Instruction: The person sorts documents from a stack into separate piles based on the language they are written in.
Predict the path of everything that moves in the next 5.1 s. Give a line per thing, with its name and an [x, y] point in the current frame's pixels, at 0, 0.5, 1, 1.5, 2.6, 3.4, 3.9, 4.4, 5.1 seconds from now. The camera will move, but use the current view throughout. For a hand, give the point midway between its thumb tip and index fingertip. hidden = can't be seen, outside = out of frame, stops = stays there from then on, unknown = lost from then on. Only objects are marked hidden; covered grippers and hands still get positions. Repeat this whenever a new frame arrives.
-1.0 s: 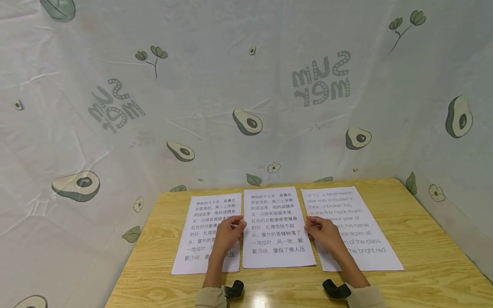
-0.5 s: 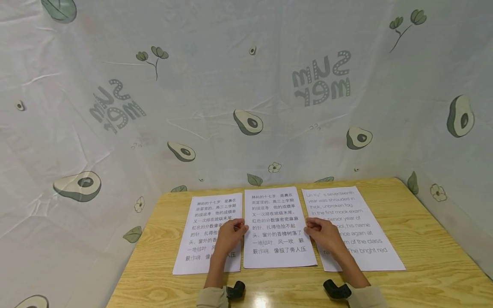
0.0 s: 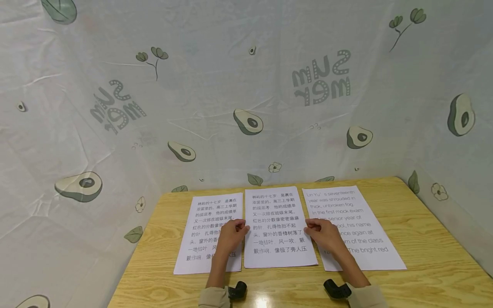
white sheet with Chinese text: [277, 225] [277, 225] [277, 224] [278, 224] [277, 217] [254, 219] [239, 223] [225, 227] [214, 229]
left hand: [252, 225] [253, 224] [255, 220] [254, 222] [251, 217] [229, 220] [214, 224] [200, 228] [189, 230]
right hand: [310, 226] [309, 225] [307, 222] [310, 221] [311, 219] [288, 218] [273, 222] [258, 224] [246, 227]

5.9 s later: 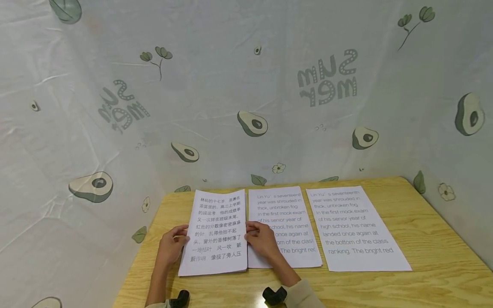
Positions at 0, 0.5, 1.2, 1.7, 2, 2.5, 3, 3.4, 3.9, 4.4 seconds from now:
left hand: [192, 231] [189, 230] [219, 225] [249, 217] [254, 217] [253, 218] [254, 224] [255, 223] [259, 220] [254, 218]
right hand: [250, 230] [252, 228] [279, 224] [314, 216] [317, 216] [315, 220] [314, 223] [312, 223] [310, 221] [314, 217]

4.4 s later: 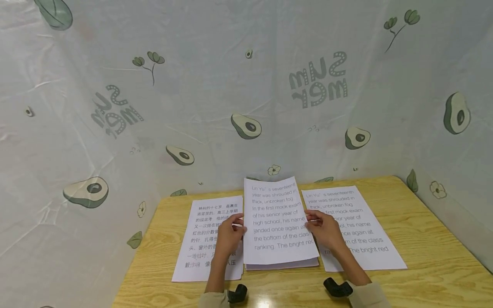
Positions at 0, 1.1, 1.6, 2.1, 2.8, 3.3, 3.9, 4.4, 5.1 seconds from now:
white sheet with English text: [275, 221] [278, 222] [293, 222] [318, 224] [349, 224] stops
left hand: [250, 221] [253, 222] [267, 222] [290, 223] [319, 222] [323, 225] [305, 219] [270, 224] [251, 224]
right hand: [310, 218] [312, 219] [327, 218] [352, 221] [384, 221] [385, 223] [378, 216] [338, 216] [316, 221]

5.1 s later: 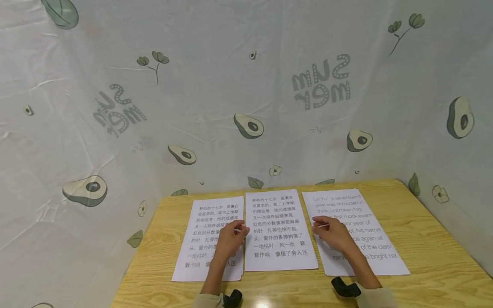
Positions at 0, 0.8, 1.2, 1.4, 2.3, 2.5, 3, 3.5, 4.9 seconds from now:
right hand: [317, 224] [313, 226] [312, 229] [310, 230] [311, 229] [311, 230] [310, 229] [308, 227] [309, 225]

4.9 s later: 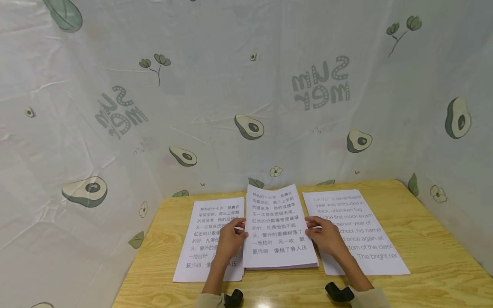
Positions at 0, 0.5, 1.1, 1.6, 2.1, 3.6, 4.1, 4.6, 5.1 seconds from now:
white sheet with Chinese text: [277, 225] [266, 227] [247, 228] [232, 232] [221, 235] [215, 238] stops
left hand: [252, 227] [241, 227] [222, 231] [207, 234] [196, 236] [188, 232] [216, 226] [245, 223] [255, 225]
right hand: [309, 225] [300, 225] [280, 228] [264, 232] [253, 234] [253, 233] [279, 228] [307, 224] [314, 226]

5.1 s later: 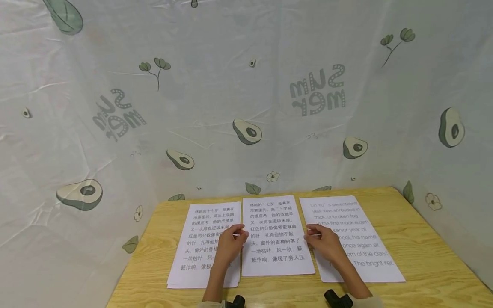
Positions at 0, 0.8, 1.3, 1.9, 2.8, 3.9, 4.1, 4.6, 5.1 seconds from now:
white sheet with Chinese text: [274, 234] [274, 234] [277, 233] [276, 234] [278, 235] [273, 231] [270, 234] [244, 240] [231, 242]
left hand: [251, 229] [250, 234] [250, 234] [252, 232] [251, 233] [247, 231] [243, 232] [220, 234] [201, 237]
right hand: [310, 231] [309, 235] [308, 234] [306, 233] [305, 231] [304, 229] [299, 228] [276, 233] [258, 238]

